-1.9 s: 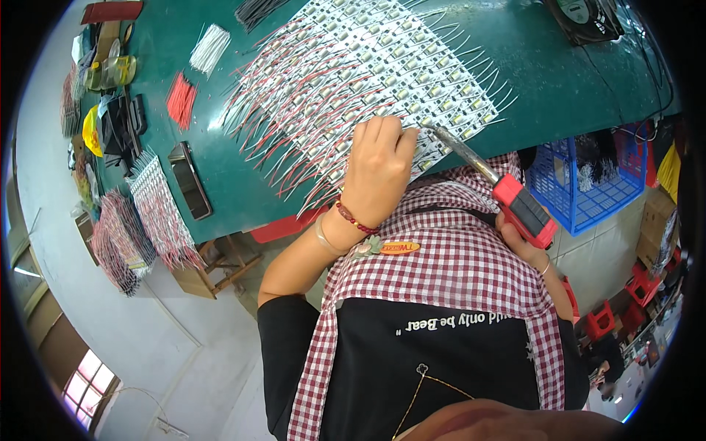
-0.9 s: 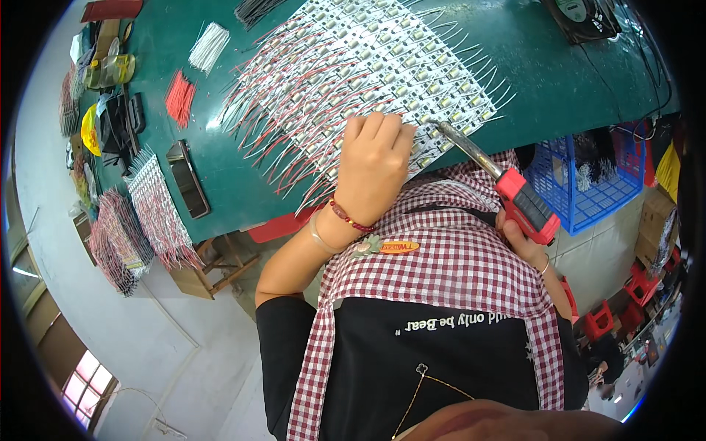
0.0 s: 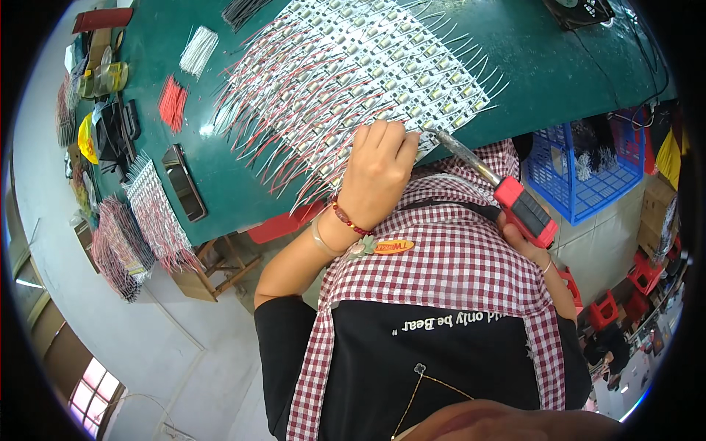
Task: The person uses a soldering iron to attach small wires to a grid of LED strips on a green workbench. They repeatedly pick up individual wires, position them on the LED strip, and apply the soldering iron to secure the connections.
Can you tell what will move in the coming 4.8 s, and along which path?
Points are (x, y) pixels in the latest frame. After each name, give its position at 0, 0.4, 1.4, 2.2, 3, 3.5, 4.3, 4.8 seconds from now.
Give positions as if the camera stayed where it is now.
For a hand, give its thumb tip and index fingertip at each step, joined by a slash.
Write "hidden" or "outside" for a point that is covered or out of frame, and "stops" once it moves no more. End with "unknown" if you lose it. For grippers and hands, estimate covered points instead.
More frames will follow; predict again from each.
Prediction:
red soldering gun: (516, 202) (520, 202) (520, 213) (561, 187) (593, 101) (520, 57) (528, 69) (535, 62)
left hand: (404, 150)/(418, 137) (402, 149)/(416, 135) (415, 166)/(420, 147) (404, 167)/(419, 149) outside outside outside (274, 0)/(271, 9)
right hand: (501, 228)/(502, 218) (501, 231)/(502, 221) (503, 240)/(506, 230) (547, 216)/(533, 185) (587, 115)/(564, 90) (517, 73)/(492, 63) (514, 85)/(495, 71) (528, 81)/(507, 66)

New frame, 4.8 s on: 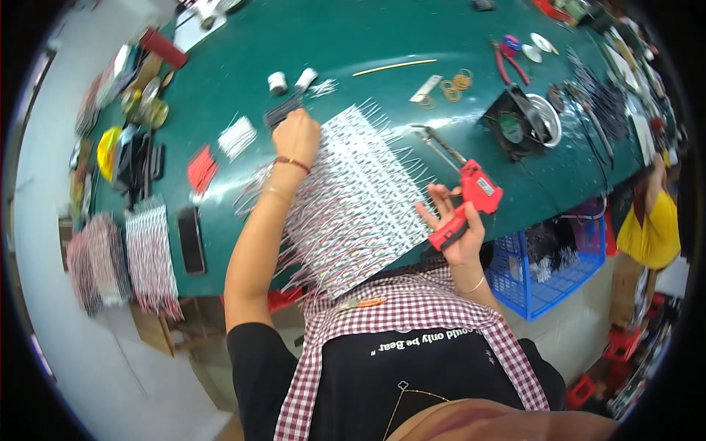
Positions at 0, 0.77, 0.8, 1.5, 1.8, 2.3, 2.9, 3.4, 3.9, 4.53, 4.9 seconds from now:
left hand: (309, 119)/(304, 125) (340, 120)/(333, 120) (338, 119)/(332, 120) (332, 120)/(330, 121) (335, 117)/(332, 118) (312, 140)/(307, 144) (347, 131)/(340, 131) (321, 144)/(314, 146) (323, 145)/(314, 145) (318, 151)/(313, 155) (311, 157)/(303, 157)

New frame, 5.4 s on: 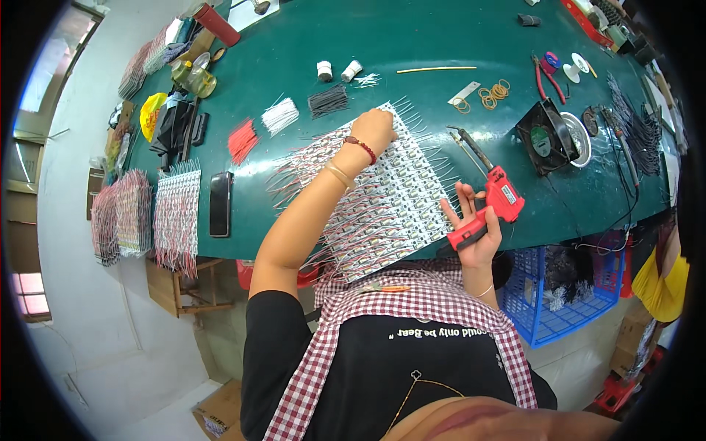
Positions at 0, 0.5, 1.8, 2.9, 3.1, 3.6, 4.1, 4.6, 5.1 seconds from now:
left hand: (392, 134)/(384, 131) (363, 136)/(357, 136) (394, 145)/(387, 140) (398, 149)/(390, 149) (380, 153)/(373, 156) (354, 171)/(350, 172) (403, 166)/(395, 165) (366, 185)/(362, 190) (405, 172)/(397, 173)

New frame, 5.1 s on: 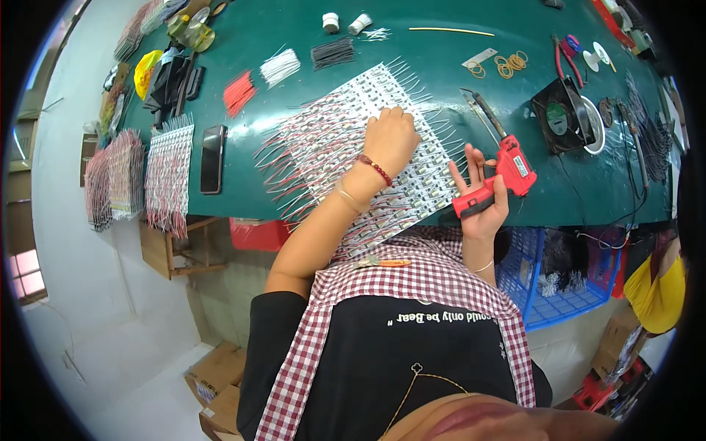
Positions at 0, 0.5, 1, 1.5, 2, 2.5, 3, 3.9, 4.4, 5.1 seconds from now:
left hand: (411, 132)/(403, 132) (378, 147)/(374, 152) (397, 150)/(390, 150) (419, 145)/(412, 141) (403, 151)/(401, 151) (387, 162)/(378, 165) (415, 160)/(407, 159) (380, 179)/(373, 183) (433, 168)/(426, 165) (386, 191)/(380, 196)

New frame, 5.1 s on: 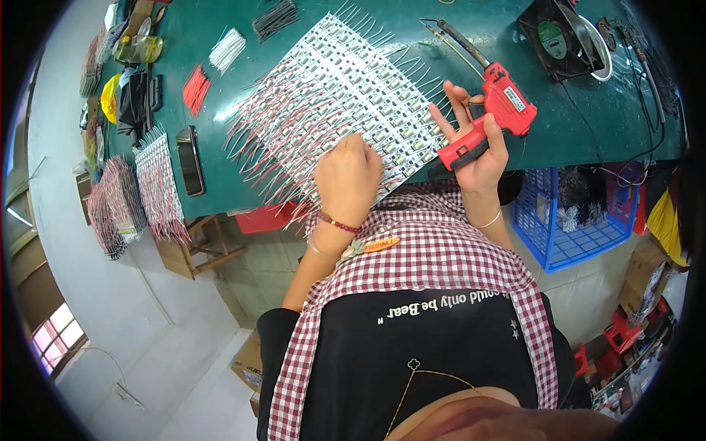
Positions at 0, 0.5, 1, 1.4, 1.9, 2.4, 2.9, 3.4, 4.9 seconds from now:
red soldering gun: (505, 100) (507, 102) (512, 110) (507, 113) (519, 116) (514, 111) (509, 105) (507, 105) (489, 111)
left hand: (365, 150)/(359, 158) (418, 127)/(409, 125) (405, 129)/(398, 133) (372, 159)/(367, 162) (427, 135)/(422, 136) (380, 171)/(375, 175) (428, 163)/(421, 158) (421, 163)/(414, 163) (327, 224)/(334, 204)
right hand: (491, 116)/(478, 98) (492, 116)/(478, 99) (497, 129)/(482, 109) (493, 132)/(477, 113) (505, 134)/(491, 114) unknown

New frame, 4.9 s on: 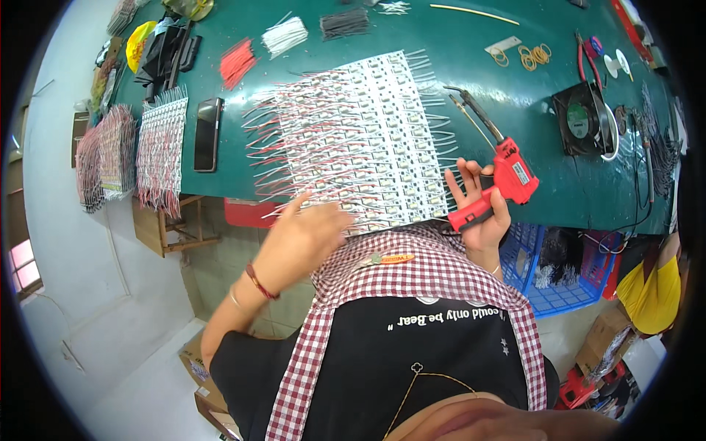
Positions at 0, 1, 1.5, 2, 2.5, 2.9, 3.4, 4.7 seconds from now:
red soldering gun: (512, 173) (560, 178) (571, 185) (571, 183) (576, 187) (575, 187) (577, 192) (616, 165)
white LED strip panel with wires: (362, 147) (380, 151) stops
small bunch of black wires: hidden (352, 18) (349, 16) (364, 28) (360, 5) (367, 21) (365, 16) (370, 32)
left hand: (335, 242)/(348, 224) (359, 36)/(365, 28) (351, 19)/(360, 21) (361, 27)/(371, 29) (358, 9)/(360, 13) (368, 31)/(362, 27) (365, 20)/(362, 19) (370, 39)/(383, 30)
right hand: (498, 191)/(488, 171) (540, 194)/(533, 167) (551, 200)/(547, 173) (552, 199)/(547, 171) (556, 203)/(553, 175) (556, 202)/(552, 175) (558, 205)/(554, 178) (598, 178)/(582, 138)

